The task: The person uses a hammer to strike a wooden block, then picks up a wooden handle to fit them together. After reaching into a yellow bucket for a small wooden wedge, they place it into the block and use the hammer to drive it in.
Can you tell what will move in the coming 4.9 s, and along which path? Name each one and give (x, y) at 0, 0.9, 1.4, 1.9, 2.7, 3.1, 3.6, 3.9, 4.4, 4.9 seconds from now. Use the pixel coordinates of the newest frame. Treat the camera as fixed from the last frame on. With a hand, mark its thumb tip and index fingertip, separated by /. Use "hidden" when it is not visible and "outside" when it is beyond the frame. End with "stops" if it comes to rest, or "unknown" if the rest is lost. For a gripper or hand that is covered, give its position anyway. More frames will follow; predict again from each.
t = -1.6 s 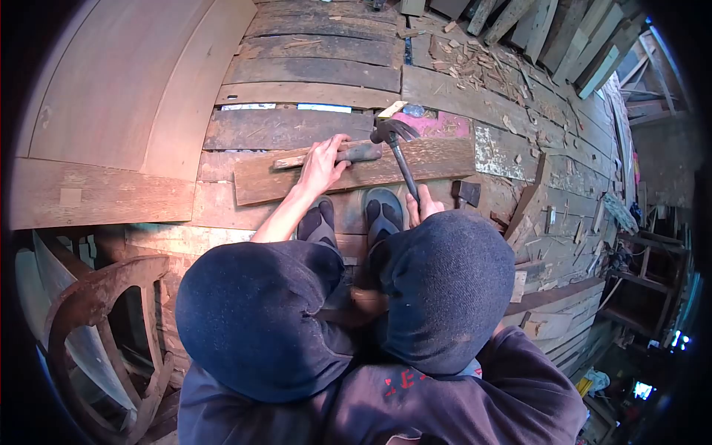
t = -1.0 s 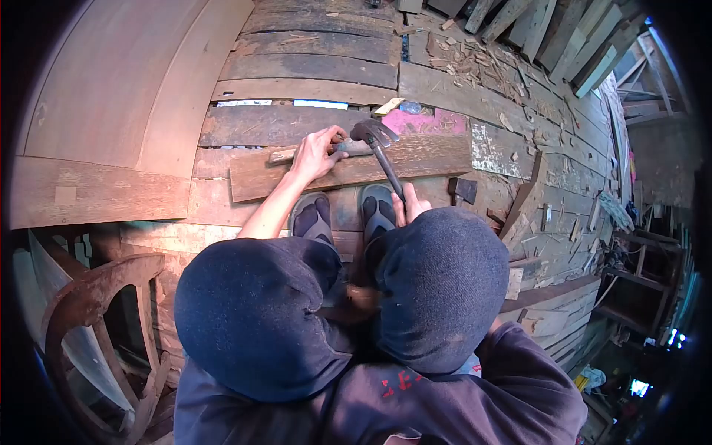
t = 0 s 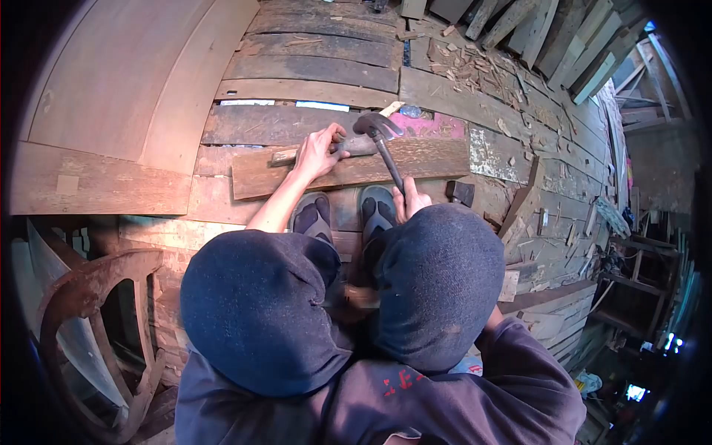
claw hammer with dark handle: (389, 162) (390, 165) (378, 190) (387, 175) (389, 182) (391, 184) (396, 174) (394, 183) (394, 168) (395, 165)
right hand: (394, 192)/(402, 192) (395, 194)/(404, 195) (396, 206)/(412, 204) (401, 186)/(420, 185) (401, 190)/(421, 183) (403, 193)/(421, 183) (405, 182)/(425, 174) (405, 190)/(423, 178) (405, 178)/(425, 170) (406, 176)/(425, 167)

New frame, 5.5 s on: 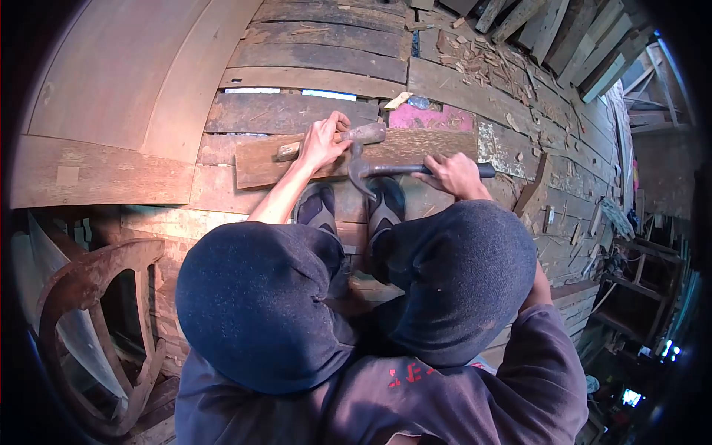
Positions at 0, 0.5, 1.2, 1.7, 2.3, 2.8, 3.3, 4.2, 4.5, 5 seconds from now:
claw hammer with dark handle: (403, 169) (402, 163) (406, 145) (406, 151) (409, 157) (400, 141) (384, 140) (391, 135) stops
right hand: (417, 176)/(436, 165) (414, 171)/(433, 162) (416, 159)/(435, 155) (416, 161)/(436, 154) (420, 166)/(438, 156) (406, 166)/(413, 173) (390, 166)/(400, 169) (399, 165)/(410, 170) stops

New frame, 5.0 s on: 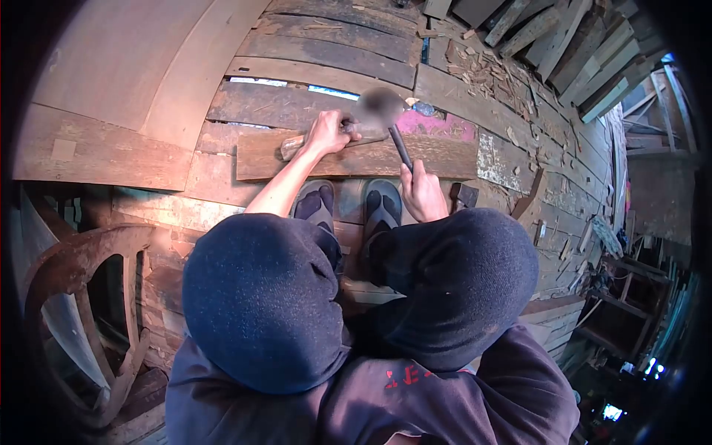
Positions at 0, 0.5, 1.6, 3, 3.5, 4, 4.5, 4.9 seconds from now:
claw hammer with dark handle: (398, 142) (395, 144) (405, 146) (397, 155) (398, 158) (402, 152) (430, 158) (405, 180)
short worn wooden handle piece: (336, 138) (337, 140) (337, 148) (338, 152) (337, 154) (339, 153) (341, 146) (340, 146)
left hand: (357, 137)/(349, 123) (359, 137)/(353, 123) (360, 150)/(356, 134) (360, 149)/(355, 135) (362, 153)/(357, 138) (360, 152)/(352, 137) (360, 146)/(363, 132) (362, 146)/(362, 131)
right hand: (401, 169)/(411, 176) (400, 166)/(410, 173) (414, 173)/(420, 174) (408, 180)/(413, 178) (406, 189)/(412, 185) (409, 182)/(416, 183) (431, 187)/(437, 186) (412, 201)/(419, 203)

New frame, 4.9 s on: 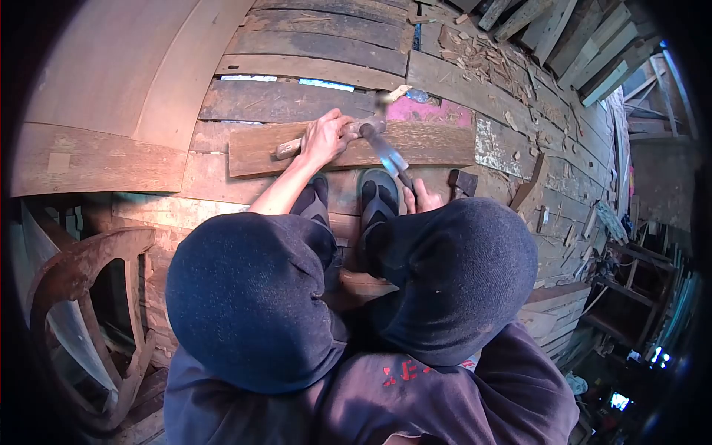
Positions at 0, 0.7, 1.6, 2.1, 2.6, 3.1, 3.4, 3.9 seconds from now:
claw hammer with dark handle: (398, 169) (421, 144) (413, 161) (421, 134) (419, 144) (414, 140) (417, 130) (401, 144)
short worn wooden handle piece: (330, 137) (327, 139) (332, 137) (331, 141) (332, 142) (332, 141) (347, 141) (345, 142)
left hand: (353, 136)/(352, 121) (353, 140)/(351, 127) (352, 139)/(353, 125) (352, 144)/(350, 130) (351, 144)/(353, 129) (353, 142)/(350, 128) (367, 141)/(359, 127) (368, 134)/(362, 122)
right hand: (407, 190)/(414, 192) (429, 153)/(444, 152) (427, 164)/(442, 152) (431, 140)/(446, 140) (430, 152)/(447, 142) (427, 148)/(441, 149) (421, 148)/(426, 165) (406, 168)/(415, 174)

